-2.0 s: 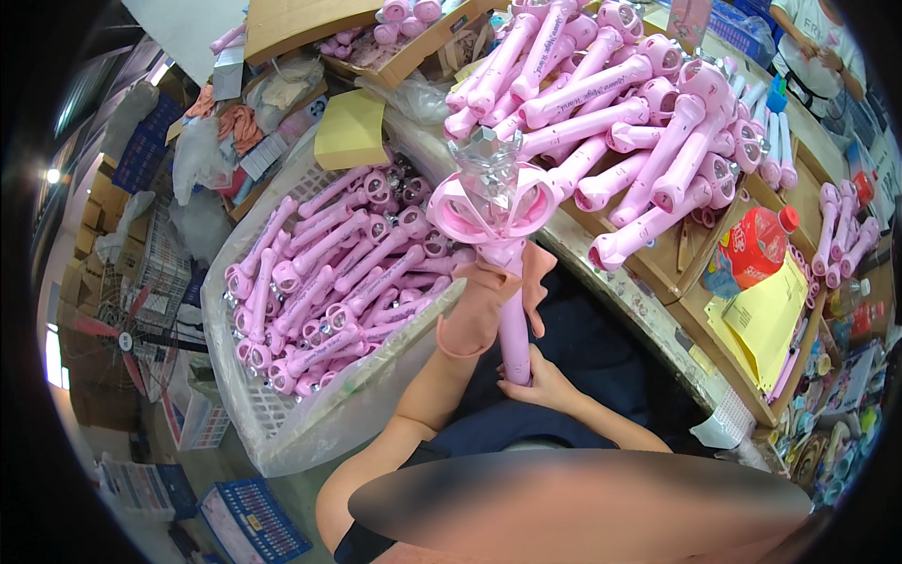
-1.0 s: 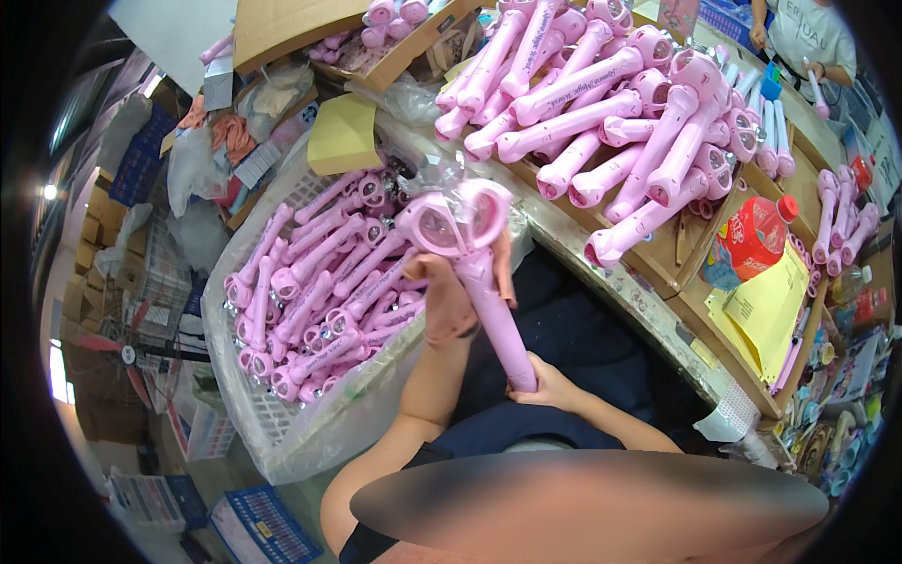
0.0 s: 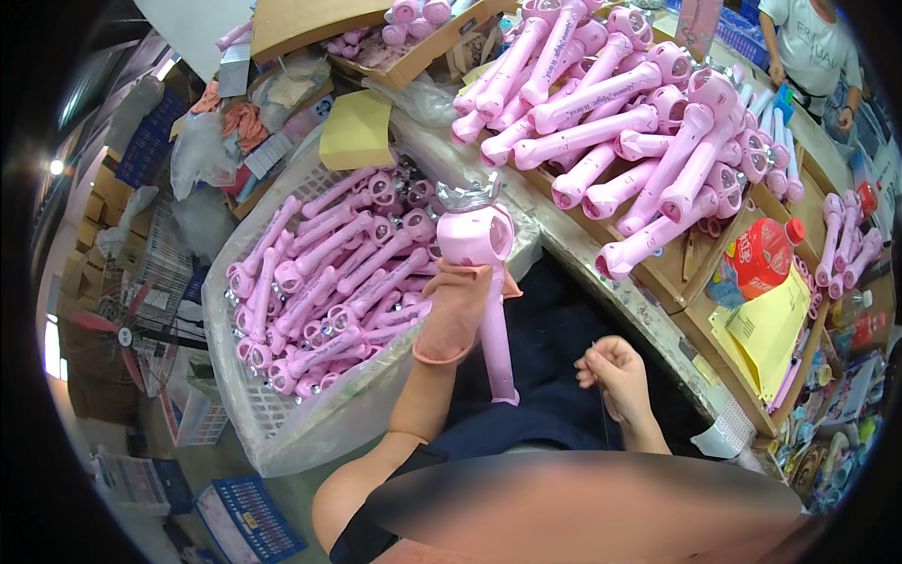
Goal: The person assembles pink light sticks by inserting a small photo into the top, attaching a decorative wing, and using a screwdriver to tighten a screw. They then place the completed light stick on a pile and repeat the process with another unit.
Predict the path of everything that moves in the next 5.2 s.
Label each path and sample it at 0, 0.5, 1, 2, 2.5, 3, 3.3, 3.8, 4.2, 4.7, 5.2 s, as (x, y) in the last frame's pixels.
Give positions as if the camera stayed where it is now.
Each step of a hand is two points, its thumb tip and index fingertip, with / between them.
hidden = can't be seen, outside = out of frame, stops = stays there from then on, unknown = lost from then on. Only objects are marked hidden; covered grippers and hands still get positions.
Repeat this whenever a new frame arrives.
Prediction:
pink light stick with silver crown: (486, 282) (456, 301) (457, 291) (516, 262) (501, 270) (519, 274) (520, 280) (515, 280) (521, 291) (516, 292) (476, 272)
salmon-colored cloth: (455, 310) (427, 318) (427, 312) (496, 324) (472, 310) (493, 322) (487, 321) (481, 313) (483, 314) (483, 310) (506, 283)
left hand: (493, 288)/(493, 277) (387, 272)/(433, 235) (380, 269)/(472, 230) (522, 276)/(554, 296) (499, 267)/(512, 267) (542, 292)/(541, 300) (519, 288)/(531, 293) (505, 280)/(530, 282) (507, 282)/(524, 278) (502, 269)/(539, 269) (444, 239)/(509, 228)
right hand: (589, 350)/(589, 347) (788, 493)/(768, 506) (727, 530)/(760, 541) (518, 383)/(522, 366) (507, 391)/(510, 371) (541, 251)/(571, 201) (547, 254)/(573, 203) (532, 255)/(554, 205) (539, 253)/(561, 208) (531, 260)/(551, 210) (609, 296)/(615, 289)

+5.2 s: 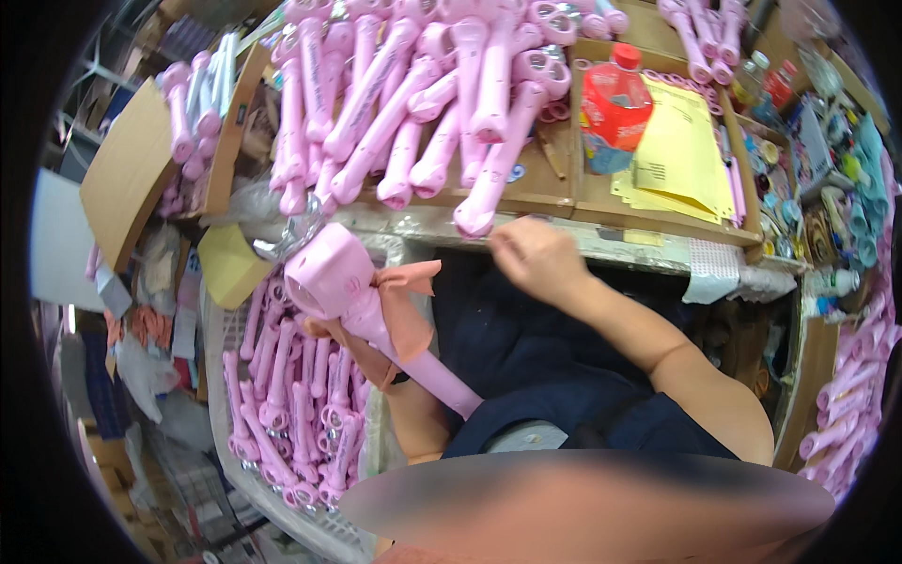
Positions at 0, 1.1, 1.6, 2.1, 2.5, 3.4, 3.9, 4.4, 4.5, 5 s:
pink light stick with silver crown: (371, 319) (388, 322) (409, 329) (432, 341) (441, 348) (445, 365) (451, 366) (392, 354) (367, 357) (390, 331)
salmon-colored cloth: (402, 307) (373, 356) (391, 367) (404, 387) (409, 395) (404, 396) (402, 399) (391, 400) (372, 383) (402, 351)
small screwdriver: hidden (449, 301) (473, 292) (496, 312) (498, 313) (506, 325) (510, 337) (493, 331) (492, 301) (478, 290)
left hand: (325, 314)/(370, 262) (334, 303)/(388, 280) (392, 310)/(414, 287) (458, 351)/(412, 315) (446, 353)/(417, 328) (455, 357)/(407, 326) (453, 362)/(402, 328) (368, 366)/(374, 315) (341, 354)/(368, 311) (436, 304)/(411, 300)
right hand: (499, 249)/(500, 238) (474, 314)/(467, 293) (487, 302)/(476, 282) (497, 315)/(500, 316) (498, 322)/(502, 314) (498, 315)/(507, 336) (496, 323)/(508, 345) (499, 320)/(504, 341) (505, 319)/(507, 319) (506, 302)/(494, 285)

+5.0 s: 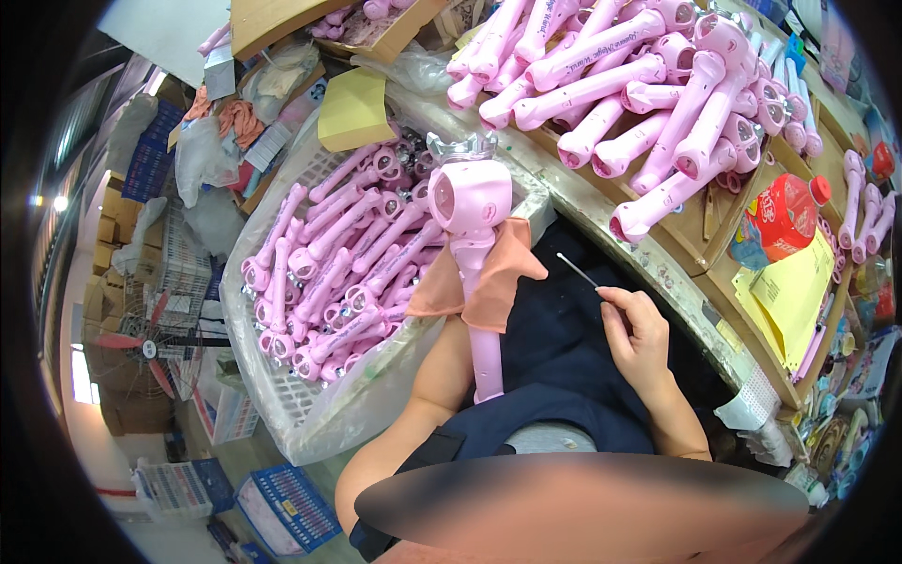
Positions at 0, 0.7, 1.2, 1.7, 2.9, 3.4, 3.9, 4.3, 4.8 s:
pink light stick with silver crown: (474, 261) (491, 266) (477, 267) (497, 227) (496, 277) (518, 266) (539, 278) (546, 283) (538, 279)
salmon-colored cloth: (472, 285) (464, 303) (454, 301) (458, 255) (461, 286) (481, 268) (492, 291) (496, 302) (492, 295)
purple and blue decorative wing: hidden hidden hidden hidden (708, 182) (679, 250) (671, 284) (679, 280) (673, 256)
left hand: (530, 266)/(510, 247) (511, 287)/(512, 269) (480, 257)/(489, 240) (448, 184)/(521, 185) (426, 237)/(516, 227) (471, 191)/(536, 192) (516, 243)/(554, 256) (535, 249)/(561, 242) (517, 232)/(563, 236)
right hand: (606, 309)/(607, 288) (687, 279)/(692, 275) (660, 301)/(666, 298) (542, 350)/(557, 313) (664, 188)/(669, 189) (620, 264)/(622, 252) (593, 260)/(577, 273) (592, 265)/(581, 287) (598, 270)/(587, 291)

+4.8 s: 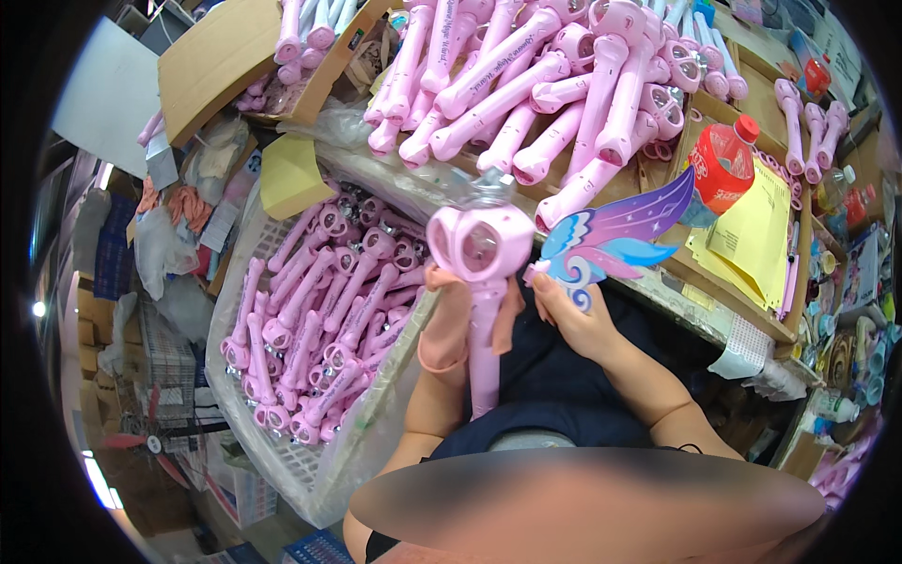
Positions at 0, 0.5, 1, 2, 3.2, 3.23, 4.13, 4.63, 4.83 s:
pink light stick with silver crown: (486, 299) (488, 292) (440, 295) (434, 259) (527, 8) (528, 8) (497, 12) stops
salmon-colored cloth: (447, 324) (456, 324) (414, 323) (383, 301) (428, 334) (430, 332) (539, 294) (559, 276) (572, 273)
purple and blue decorative wing: (609, 241) (594, 237) (637, 206) hidden hidden hidden hidden hidden hidden
plastic bottle with red label: (717, 169) (717, 169) (717, 169) (717, 169) (717, 169) (717, 169) (678, 184) (684, 211) (699, 204)
left hand: (454, 260)/(501, 252) (485, 260)/(508, 255) (413, 262)/(476, 266) (310, 282)/(397, 205) (385, 301)/(419, 262) (388, 300)/(421, 262) (589, 294)/(595, 261) (609, 271)/(604, 230) (626, 272)/(621, 231)
right hand: (538, 276)/(534, 298) (531, 264)/(527, 291) (627, 230)/(654, 261) (512, 367)/(499, 318) (461, 47)/(502, 24) (459, 56)/(497, 30) (652, 229)/(636, 215) (660, 241)/(653, 225) (674, 214)/(730, 187)

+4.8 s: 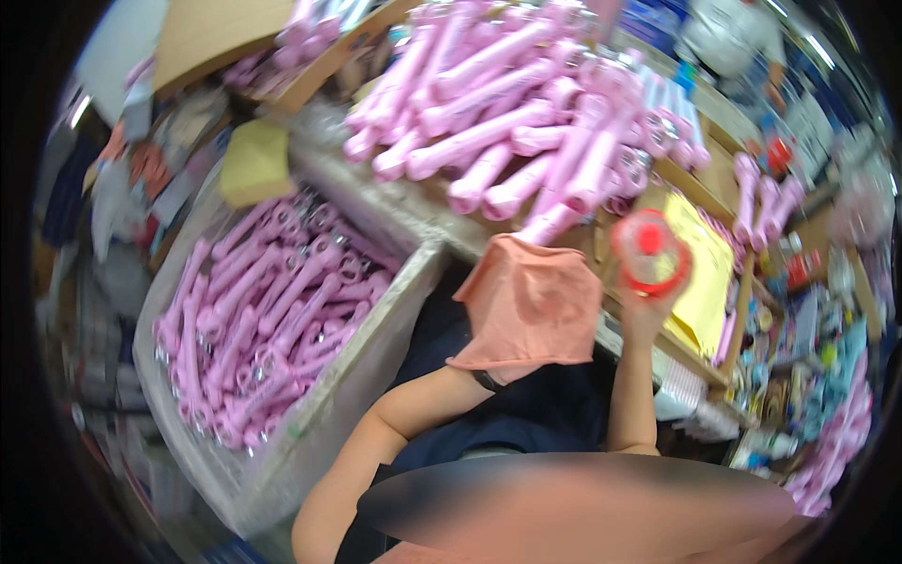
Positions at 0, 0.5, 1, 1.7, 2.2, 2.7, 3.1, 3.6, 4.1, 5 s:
pink light stick with silver crown: hidden hidden hidden (251, 339) (278, 330) (345, 307) (347, 273) (486, 267) stops
salmon-colored cloth: (528, 305) (228, 355) (223, 410) (212, 443) (266, 326) (333, 312) (401, 341) (454, 352) (461, 353) (465, 328)
plastic bottle with red label: (650, 257) (660, 237) (666, 233) stops
left hand: (580, 309)/(578, 271) (194, 339)/(211, 316) (218, 387)/(217, 380) (213, 410)/(191, 425) (276, 301)/(253, 294) (358, 285)/(343, 282) (384, 301)/(374, 290) (504, 348)/(484, 310) (505, 354)/(491, 314) (495, 304)/(480, 298)
right hand: (625, 263)/(681, 245) (635, 232)/(677, 222) (309, 356)/(304, 350) (306, 371)/(319, 358) (385, 401)/(380, 371) (436, 400)/(438, 371) (432, 396)/(430, 366) (495, 276)/(462, 234) (486, 287)/(476, 231) (485, 244)/(505, 200)

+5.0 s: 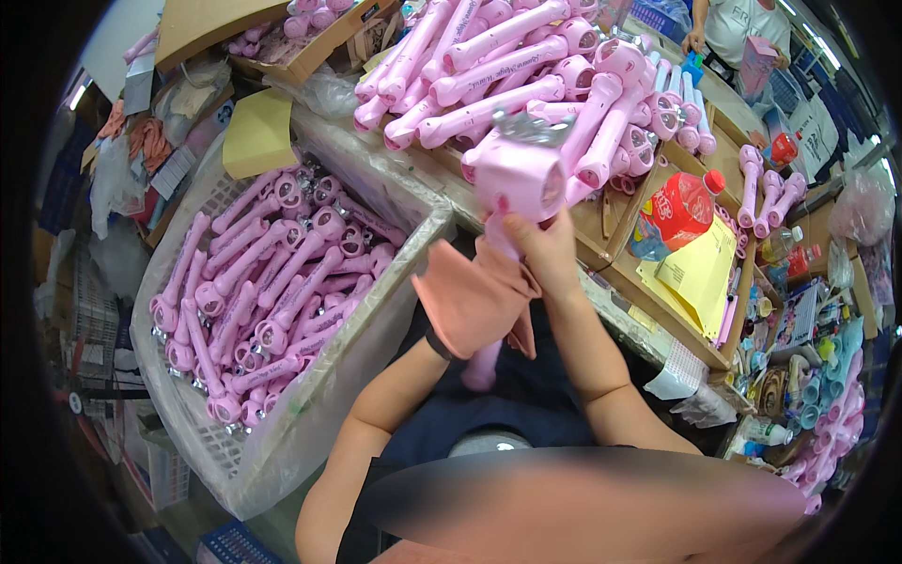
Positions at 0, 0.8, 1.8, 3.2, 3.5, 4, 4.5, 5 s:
pink light stick with silver crown: (505, 240) (547, 207) (467, 289) (462, 287) (458, 287) (458, 293) (449, 306) (450, 297)
salmon-colored cloth: (474, 299) (475, 353) (361, 299) (384, 302) (394, 305) (378, 290) (361, 293) (368, 314)
left hand: (505, 275)/(490, 268) (526, 325)/(514, 318) (401, 211)/(409, 208) (427, 259)/(361, 227) (355, 239)/(387, 216) (368, 228)/(391, 213) (359, 215)/(395, 219) (370, 237)/(371, 225)
right hand: (500, 211)/(519, 170) (577, 166)/(527, 158) (469, 303)/(487, 257) (457, 309)/(468, 288) (460, 315)/(471, 261) (462, 320)/(474, 271) (459, 334)/(465, 292) (460, 321)/(467, 278)

